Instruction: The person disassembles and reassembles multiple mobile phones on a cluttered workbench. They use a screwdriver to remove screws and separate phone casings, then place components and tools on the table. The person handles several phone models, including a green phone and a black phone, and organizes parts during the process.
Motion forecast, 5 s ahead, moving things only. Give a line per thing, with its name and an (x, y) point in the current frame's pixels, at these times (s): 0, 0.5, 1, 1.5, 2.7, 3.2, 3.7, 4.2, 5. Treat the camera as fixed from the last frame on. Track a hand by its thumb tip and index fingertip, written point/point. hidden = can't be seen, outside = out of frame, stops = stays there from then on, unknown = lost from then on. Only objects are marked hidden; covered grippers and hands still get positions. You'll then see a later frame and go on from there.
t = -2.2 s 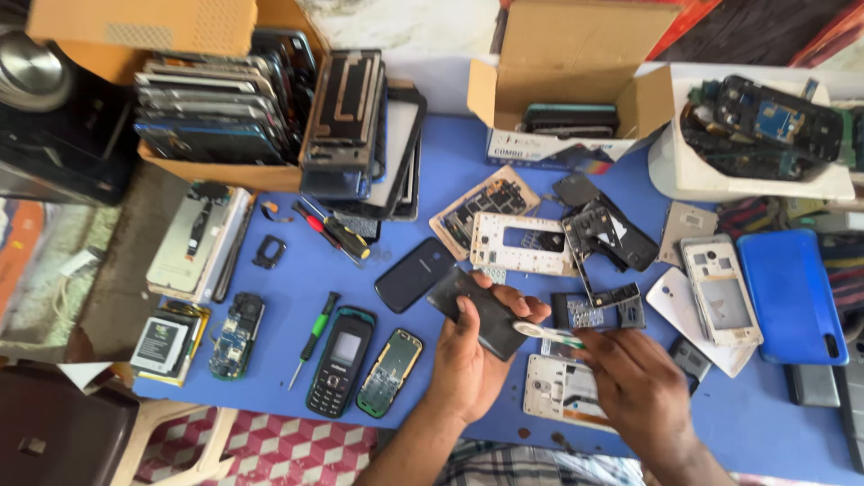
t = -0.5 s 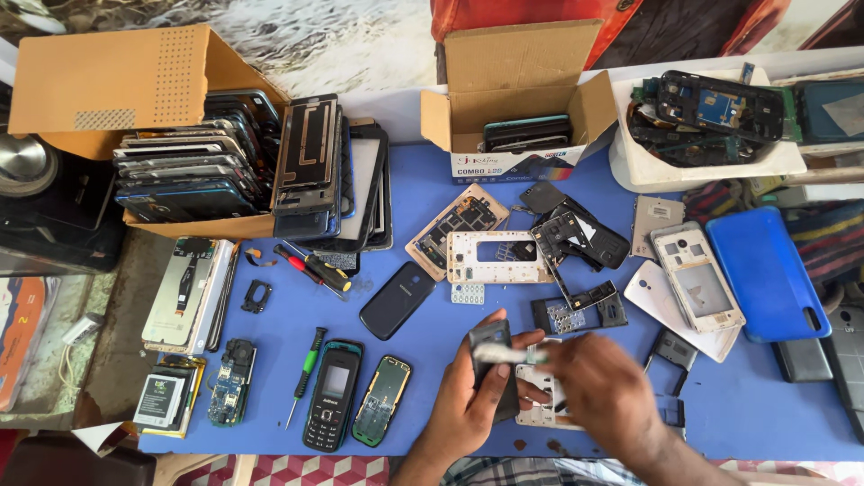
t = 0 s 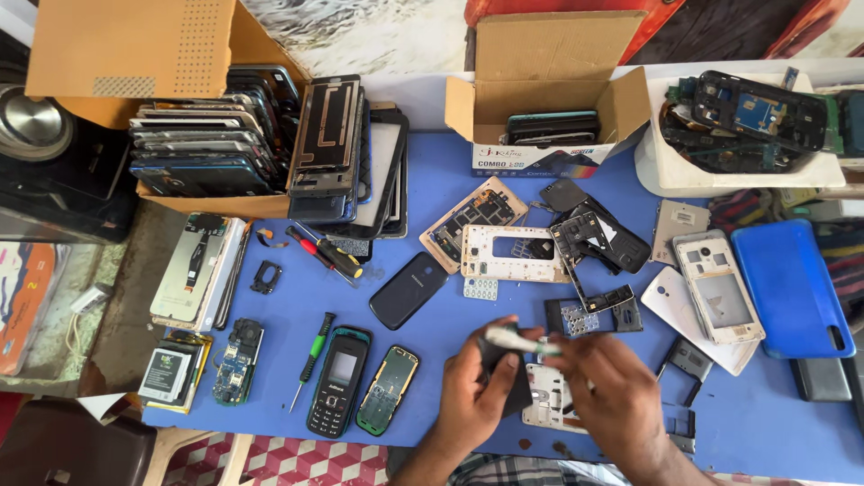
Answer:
black phone back casing: (506, 374) (493, 363) (494, 361) (503, 364) (503, 358) (490, 357) (495, 365) (487, 362) (486, 353)
green and white toothbrush: (547, 348) (535, 343) (539, 343) (546, 339) (548, 334) (573, 327) (558, 337) (534, 379) (547, 346)
left hand: (511, 355)/(514, 320) (492, 349)/(486, 318) (495, 353)/(485, 317) (499, 355)/(495, 319) (498, 354)/(494, 320) (486, 355)/(485, 315) (502, 359)/(491, 310) (465, 379)/(488, 307) (454, 374)/(488, 305)
right hand: (563, 360)/(559, 349) (541, 352)/(542, 335) (542, 360)/(543, 339) (555, 350)/(555, 326) (550, 347)/(556, 331) (573, 339)/(576, 322) (562, 349)/(562, 332) (549, 394)/(546, 385) (562, 358)/(557, 350)

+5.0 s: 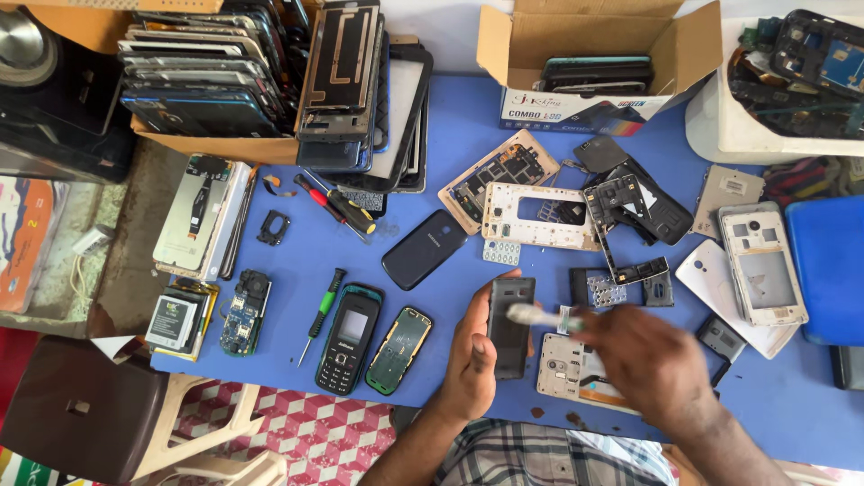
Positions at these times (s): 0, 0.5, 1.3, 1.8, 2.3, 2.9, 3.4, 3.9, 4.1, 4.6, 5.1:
black phone back casing: (510, 327) (500, 320) (499, 303) (522, 302) (512, 315) (502, 312) (499, 309) (508, 326) (501, 325) (486, 322) hidden
green and white toothbrush: (570, 323) (724, 329) (741, 284) (740, 296) (726, 300) stops
left hand: (477, 347)/(513, 275) (481, 319)/(508, 282) (503, 313)/(510, 281) (545, 339)/(511, 274) (514, 335)/(500, 290) (517, 334)/(495, 281) (510, 339)/(495, 291) (526, 349)/(493, 295) (524, 348)/(492, 310) (505, 337)/(469, 282) (502, 336)/(487, 313)
right hand: (586, 337)/(581, 328) (717, 325)/(734, 316) (765, 313)/(773, 299) (771, 312)/(774, 302) (810, 324)/(806, 317) (789, 324)/(787, 311) (767, 324)/(761, 310) (638, 381)/(636, 339) (449, 359)/(424, 321) (310, 214)/(293, 206) (315, 215)/(271, 168)

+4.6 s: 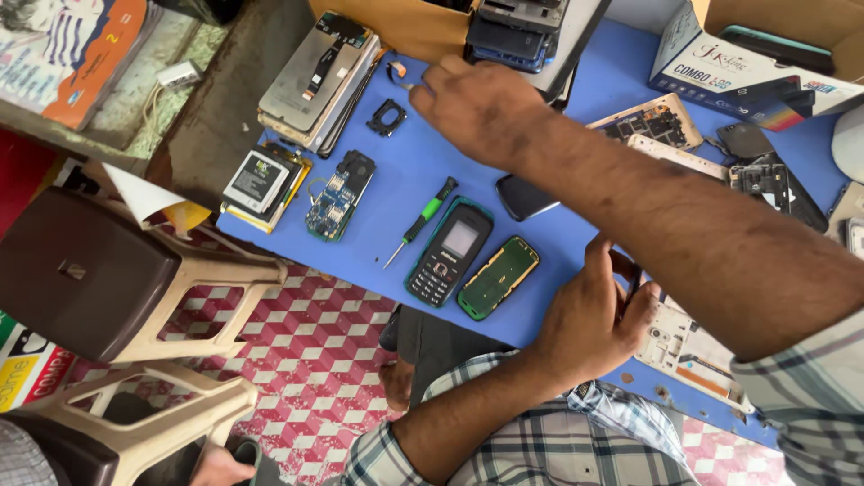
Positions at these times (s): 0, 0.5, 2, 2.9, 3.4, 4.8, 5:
black phone back casing: (628, 274) hidden (798, 212) (804, 210) (806, 212) (798, 214) (795, 216)
left hand: (653, 292)/(616, 231) (637, 293)/(623, 266) (806, 192)/(826, 178) (818, 209)/(828, 189) (818, 212)/(819, 196) (810, 211)/(814, 195) (807, 217)/(806, 202)
right hand: (450, 115)/(433, 101) (442, 122)/(419, 52) outside (860, 239)/outside outside/(855, 233) outside (862, 218)/(846, 223)

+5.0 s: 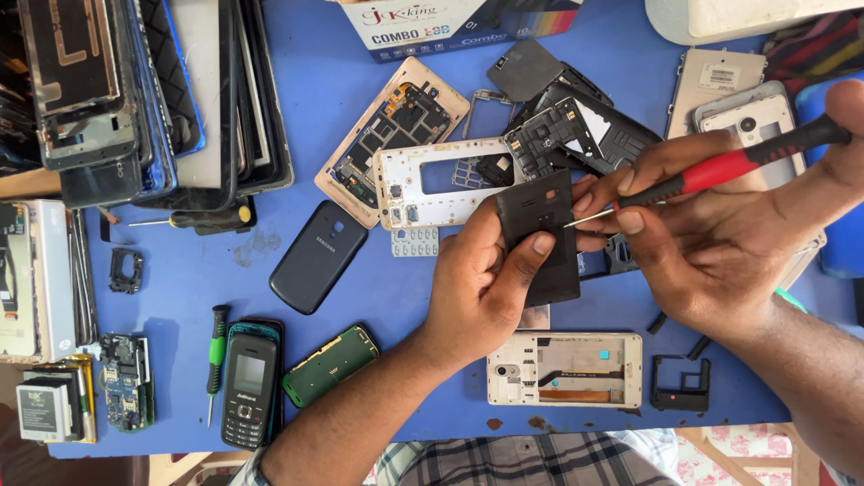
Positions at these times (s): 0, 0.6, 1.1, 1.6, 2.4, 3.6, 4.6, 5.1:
black phone back casing: (540, 238) (538, 239) (535, 233) (525, 222) (537, 227) (528, 231) (535, 229) (535, 233)
red and black screwdriver: (717, 170) (704, 173) (700, 168) (706, 175) (690, 175) (704, 173) (729, 190) (729, 204)
left hand: (546, 243)/(557, 200) (546, 234)/(556, 200) (543, 225)/(560, 187) (540, 229)/(546, 176) (548, 233)/(559, 196) (540, 238)/(556, 199) (547, 237)/(563, 196) (550, 239)/(556, 204)
right hand: (616, 210)/(603, 221) (626, 210)/(759, 185) (631, 207)/(835, 140) (625, 198)/(690, 144) (625, 192)/(735, 138) (611, 196)/(630, 161) (639, 209)/(632, 218) (619, 228)/(609, 224)

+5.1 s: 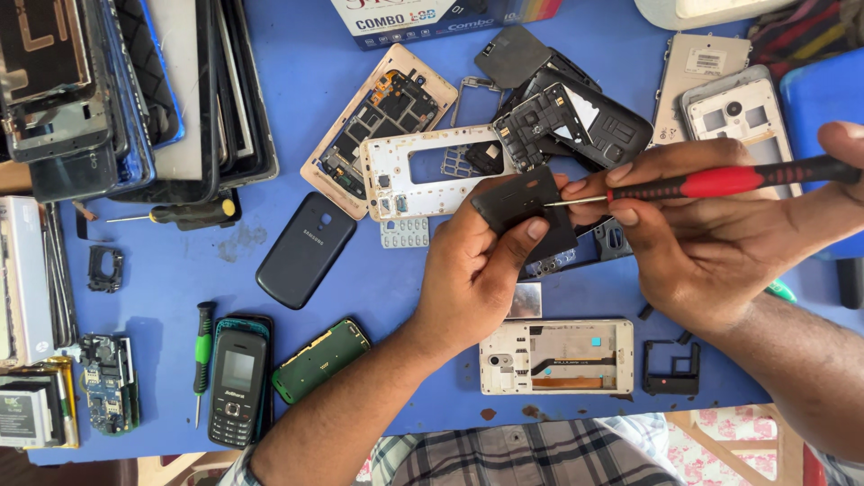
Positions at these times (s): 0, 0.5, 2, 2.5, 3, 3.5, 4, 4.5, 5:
red and black screwdriver: (721, 181) (724, 197) (714, 177) (688, 157) (663, 135) (651, 134) (712, 125) (676, 176) (667, 135)
left hand: (540, 223)/(546, 187) (538, 226)/(552, 190) (533, 217)/(548, 176) (532, 215)/(550, 177) (531, 214)/(550, 186) (530, 218)/(552, 188) (521, 206)/(540, 165) (525, 210)/(542, 167) (529, 209)/(549, 167)
right hand: (610, 209)/(600, 205) (627, 220)/(622, 219) (620, 194)/(624, 171) (607, 187)/(620, 161) (606, 172)/(723, 64) (603, 167)/(704, 81) (633, 159)/(719, 95) (619, 170)/(756, 114) (604, 170)/(733, 70)

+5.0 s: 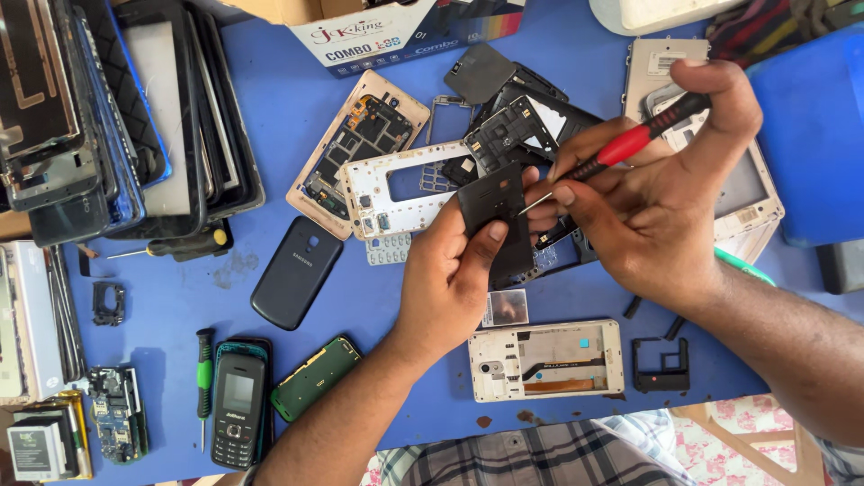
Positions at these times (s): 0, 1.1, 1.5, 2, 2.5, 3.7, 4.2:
black phone back casing: (497, 223) (498, 217) (500, 214) (496, 211) (498, 212) (493, 205) (486, 196)
red and black screwdriver: (624, 146) (649, 194) (612, 177) (646, 191) (636, 163) (658, 116) (564, 159)
left hand: (504, 222)/(523, 181) (504, 220)/(520, 187) (507, 216)/(521, 177) (502, 217)/(514, 180) (505, 214)/(514, 183) (491, 206)/(485, 172) (494, 209)/(471, 181)
right hand: (573, 181)/(671, 85) (588, 196)/(681, 154) (561, 206)/(652, 114) (581, 189)/(614, 217) (564, 191)/(641, 111) (618, 147)/(650, 96) (528, 213)/(538, 197)

